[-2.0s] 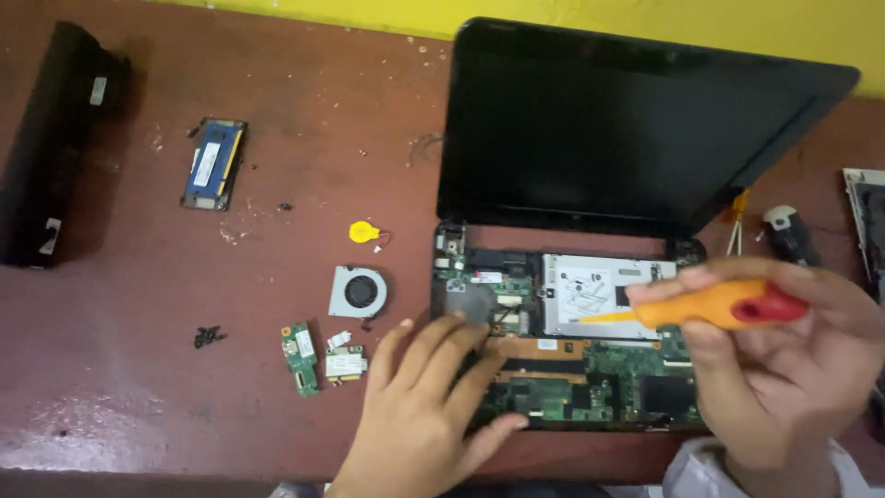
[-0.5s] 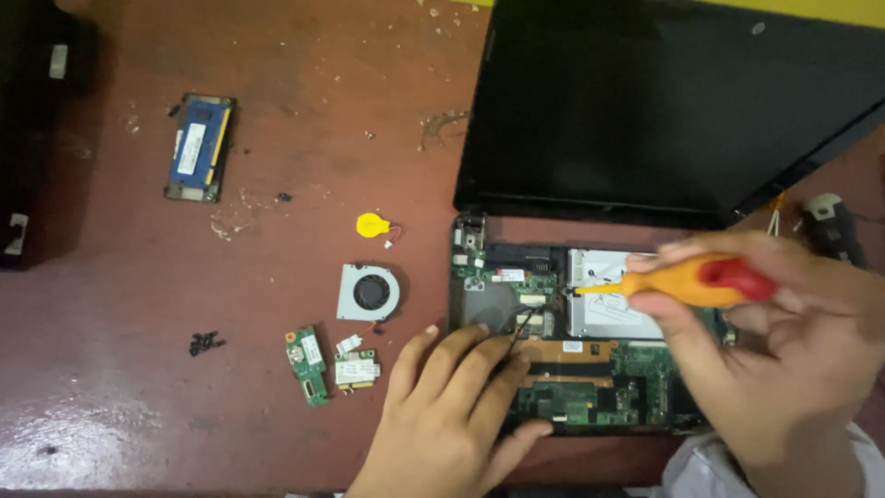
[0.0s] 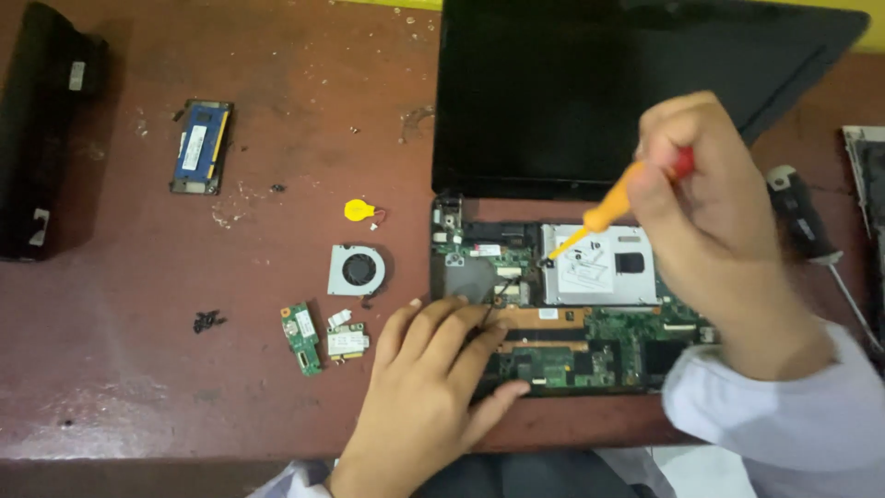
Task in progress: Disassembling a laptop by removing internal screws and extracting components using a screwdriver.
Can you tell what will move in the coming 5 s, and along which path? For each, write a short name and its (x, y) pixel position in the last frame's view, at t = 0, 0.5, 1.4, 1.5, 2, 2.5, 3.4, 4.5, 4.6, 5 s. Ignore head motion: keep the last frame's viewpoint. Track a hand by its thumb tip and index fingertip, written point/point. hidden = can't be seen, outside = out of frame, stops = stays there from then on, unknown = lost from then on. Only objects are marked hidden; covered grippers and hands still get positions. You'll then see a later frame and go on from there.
orange screwdriver with red cap: (622, 199) (625, 234) (612, 218) (610, 208) (618, 212) (613, 231) (607, 217) (616, 227) (629, 211) (629, 211)
right hand: (632, 174)/(646, 173) (632, 213)/(624, 202) (596, 199)/(617, 175) (640, 191)/(623, 156) (661, 225)/(619, 176) (584, 215)/(604, 203) (615, 210)/(606, 174) (612, 221)/(616, 192) (646, 223)/(626, 174) (629, 219)/(617, 170)

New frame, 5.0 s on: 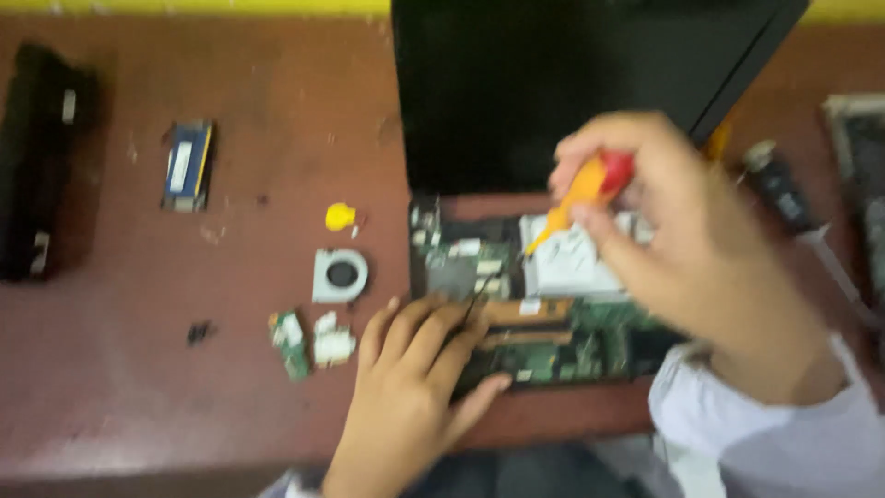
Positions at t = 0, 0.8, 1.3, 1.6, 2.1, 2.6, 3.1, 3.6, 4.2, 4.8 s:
orange screwdriver with red cap: (578, 199) (573, 218) (757, 222) (710, 261) (680, 254) (665, 253) (631, 262) (655, 245) (808, 345) hidden
hard drive in silver caddy: (575, 257) (575, 257) (575, 257) (575, 257) (575, 257) (575, 257) (564, 262) (579, 255) (742, 294) (595, 433)
left hand: (504, 373)/(481, 322) (505, 375)/(482, 323) (504, 373)/(481, 323) (510, 374)/(488, 316) (510, 374)/(485, 308) (512, 371)/(474, 321) (502, 378)/(480, 314) (502, 382)/(470, 326) (528, 406)/(499, 334) (601, 477)/(590, 388)
right hand: (579, 208)/(563, 161) (590, 228)/(569, 186) (789, 228)/(785, 198) (664, 275)/(650, 250) (634, 285)/(616, 231) (626, 285)/(613, 245) (598, 271)/(613, 265) (623, 246)/(624, 265) (792, 306)/(778, 302) (648, 424)/(650, 420)

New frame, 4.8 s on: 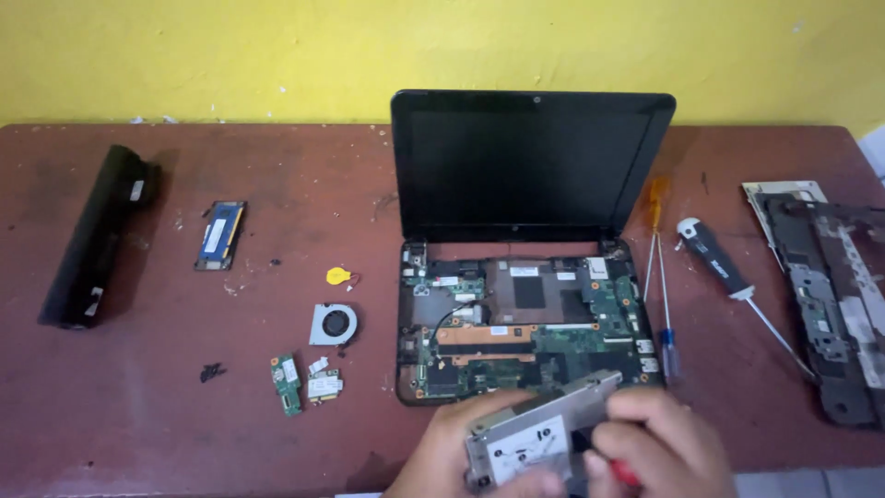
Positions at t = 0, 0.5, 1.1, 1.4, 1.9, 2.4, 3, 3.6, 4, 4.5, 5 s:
orange screwdriver with red cap: hidden hidden (730, 475) (691, 441) (647, 454) (630, 411) (626, 415) (623, 388) (617, 394) (625, 396) (624, 395)
hard drive in silver caddy: (542, 440) (523, 431) (518, 418) (517, 419) (518, 419) (510, 425) stops
tiny dark screw: hidden (568, 431) (559, 417) (560, 418) (556, 410) (543, 415) (547, 428) (548, 416) stops
left hand: (546, 476)/(541, 404) (496, 451)/(516, 421) (486, 434)/(507, 412) (486, 435)/(507, 411) (482, 438)/(506, 411) (500, 439)/(504, 415) (503, 443)/(499, 417) stops

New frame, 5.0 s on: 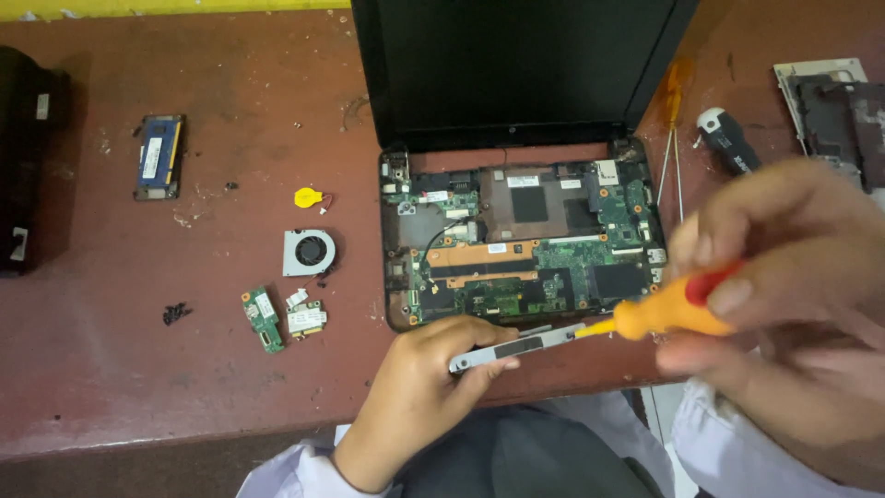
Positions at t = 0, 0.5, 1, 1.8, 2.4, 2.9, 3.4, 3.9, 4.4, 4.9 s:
orange screwdriver with red cap: (666, 310) (654, 292) (658, 274) (640, 320) outside outside (414, 216) (401, 66) (388, 75) (618, 123)
hard drive in silver caddy: (517, 347) (520, 348) (519, 346) (493, 376) (270, 179) (248, 178) (268, 255) (200, 297) (184, 284) (375, 328)
tiny dark screw: (570, 335) (572, 339) (580, 355) (560, 408) (263, 138) hidden hidden hidden hidden hidden
left hand: (511, 363)/(503, 341) (516, 365)/(504, 342) (516, 367)/(503, 341) (494, 407)/(480, 375) (278, 193)/(223, 215) (254, 188)/(227, 194) (276, 268)/(262, 274) (191, 292)/(169, 292) (153, 291)/(150, 267) (342, 344)/(355, 313)
right hand: (675, 348)/(713, 293) (697, 307)/(685, 255) (688, 269)/(666, 226) (665, 323)/(658, 252) outside outside (376, 243)/(374, 234) (287, 95)/(300, 101) (308, 105)/(315, 105) (655, 140)/(646, 152)

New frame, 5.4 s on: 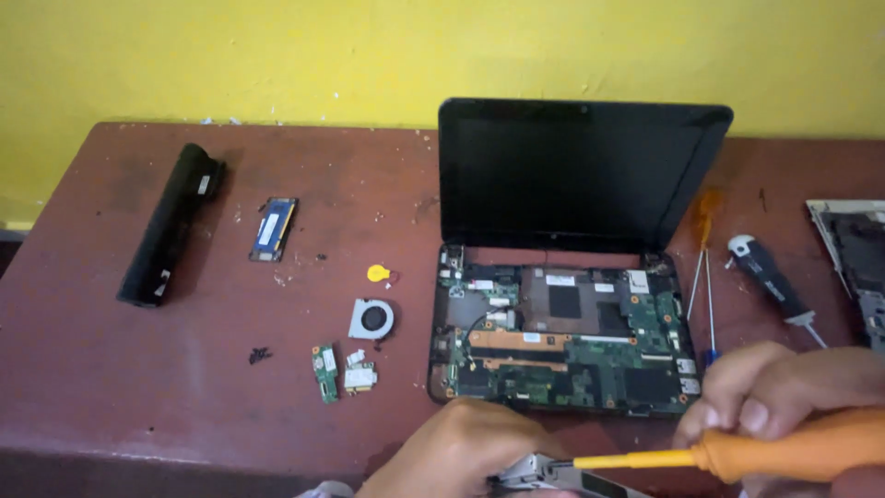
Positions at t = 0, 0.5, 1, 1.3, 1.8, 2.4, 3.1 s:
orange screwdriver with red cap: (754, 455) (748, 461) (694, 412) (673, 404) (670, 386) (671, 366) (662, 342)
hard drive in silver caddy: (560, 480) (549, 477) (543, 459) (529, 453) (529, 448) (560, 475) (574, 476)
left hand: (559, 497)/(573, 471) outside/(580, 474) (542, 470)/(558, 445) (540, 458)/(548, 445) (528, 435)/(511, 436) (566, 465)/(561, 455) (568, 460)/(556, 443)
right hand: (835, 470)/(757, 431) (793, 455)/(770, 430) (761, 398)/(705, 381) (748, 388)/(712, 376) (686, 406)/(726, 411) (722, 360)/(711, 306) (691, 349)/(706, 276)

